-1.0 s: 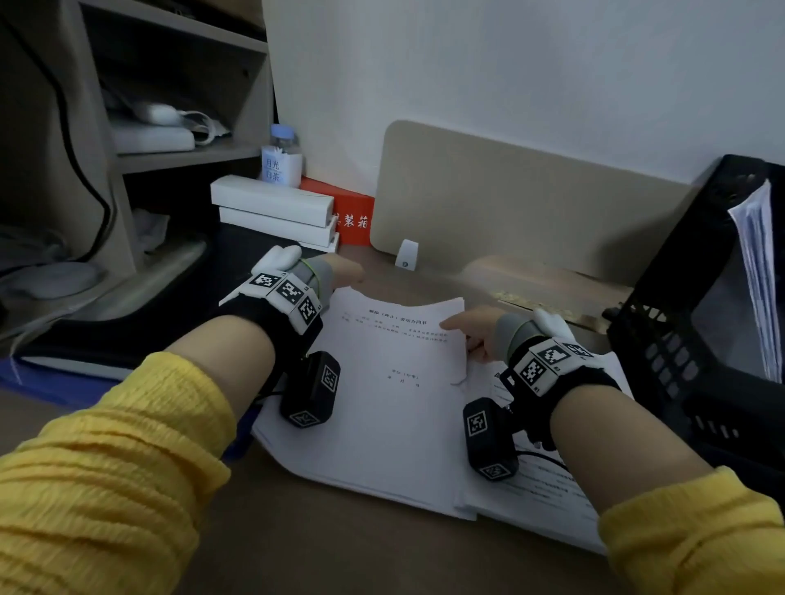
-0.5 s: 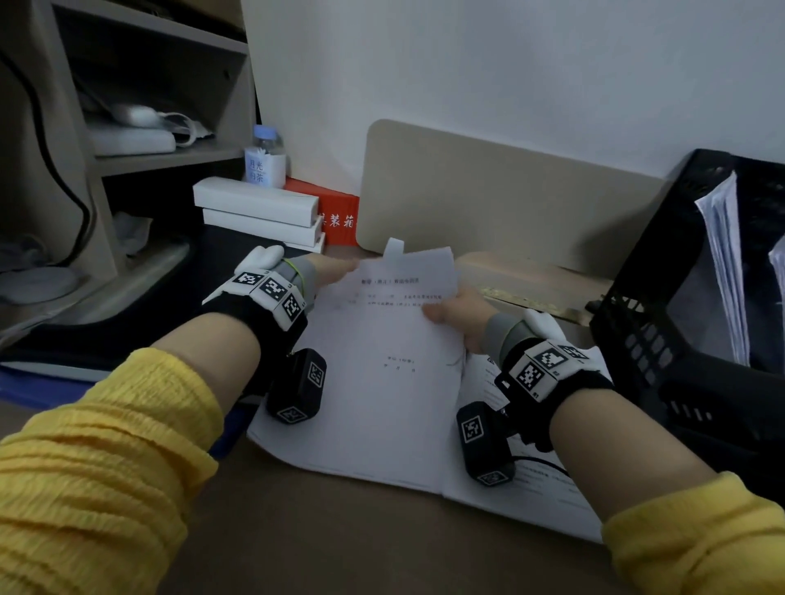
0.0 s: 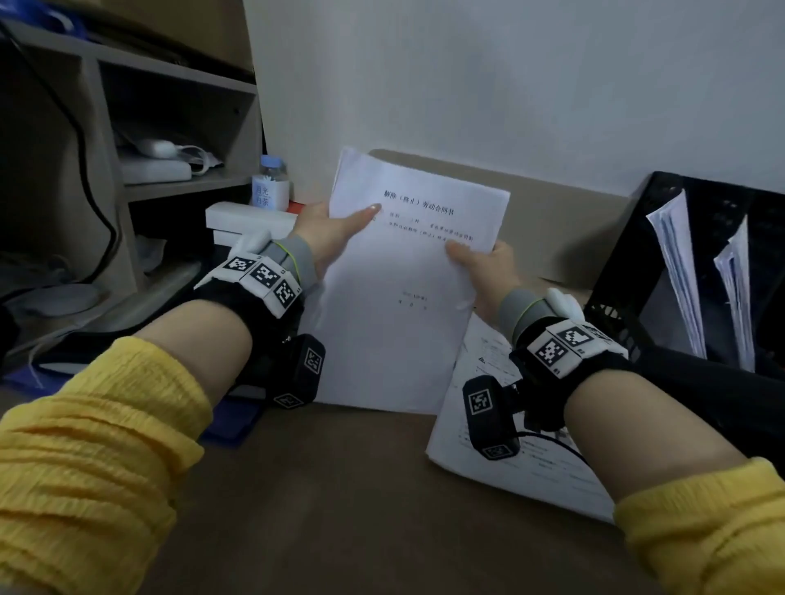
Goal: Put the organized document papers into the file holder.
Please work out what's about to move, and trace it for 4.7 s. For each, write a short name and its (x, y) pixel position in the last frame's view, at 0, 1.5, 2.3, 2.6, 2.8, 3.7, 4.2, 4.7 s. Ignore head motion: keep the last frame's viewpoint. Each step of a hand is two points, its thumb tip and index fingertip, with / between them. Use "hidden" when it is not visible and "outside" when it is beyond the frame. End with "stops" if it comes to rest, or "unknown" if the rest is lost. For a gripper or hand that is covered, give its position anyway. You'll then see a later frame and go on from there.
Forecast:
white paper stack with sparse text: (399, 288) (532, 183) outside outside outside outside outside outside
white paper stack with text and pictures: (521, 436) (521, 436) (521, 436) (521, 436) (521, 436) (521, 436) (521, 436) (532, 412)
left hand: (380, 207)/(368, 211) (508, 116)/(472, 127) outside outside outside outside (599, 280)/(601, 293) (470, 335)/(456, 338)
right hand: (443, 249)/(444, 245) (579, 226)/(575, 227) outside outside outside outside (619, 305)/(600, 288) (534, 389)/(533, 379)

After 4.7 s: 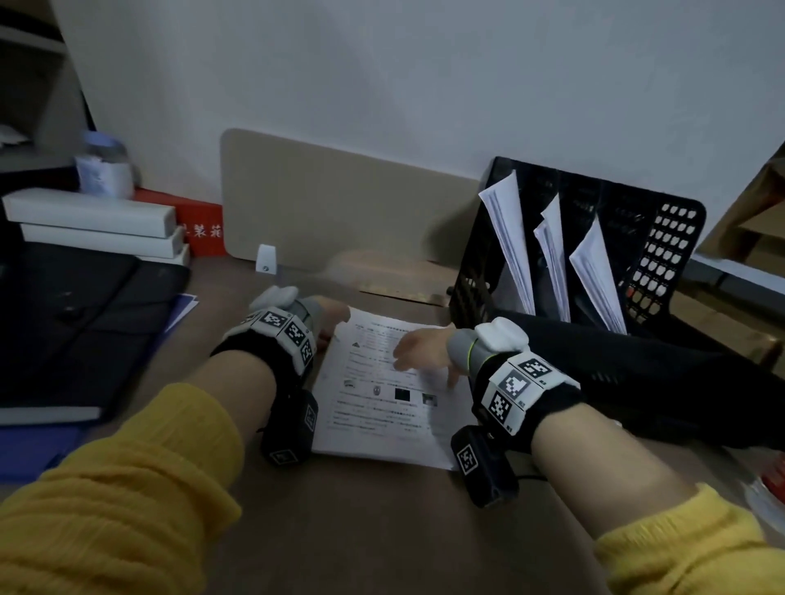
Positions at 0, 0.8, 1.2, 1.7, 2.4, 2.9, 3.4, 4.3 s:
white paper stack with text and pictures: (388, 383) (362, 295) (354, 228) (359, 265) (478, 181) outside (779, 220) (672, 214)
left hand: (345, 318)/(335, 323) (337, 239)/(339, 243) (299, 168)/(309, 171) (336, 226)/(331, 222) (415, 126)/(411, 146) (638, 209)/(592, 176) (709, 248)/(705, 240) (682, 224)/(698, 241)
right hand: (400, 361)/(403, 352) (392, 324)/(412, 316) (408, 252)/(416, 243) (392, 288)/(391, 278) (509, 249)/(506, 244) outside outside (706, 278)/(692, 247)

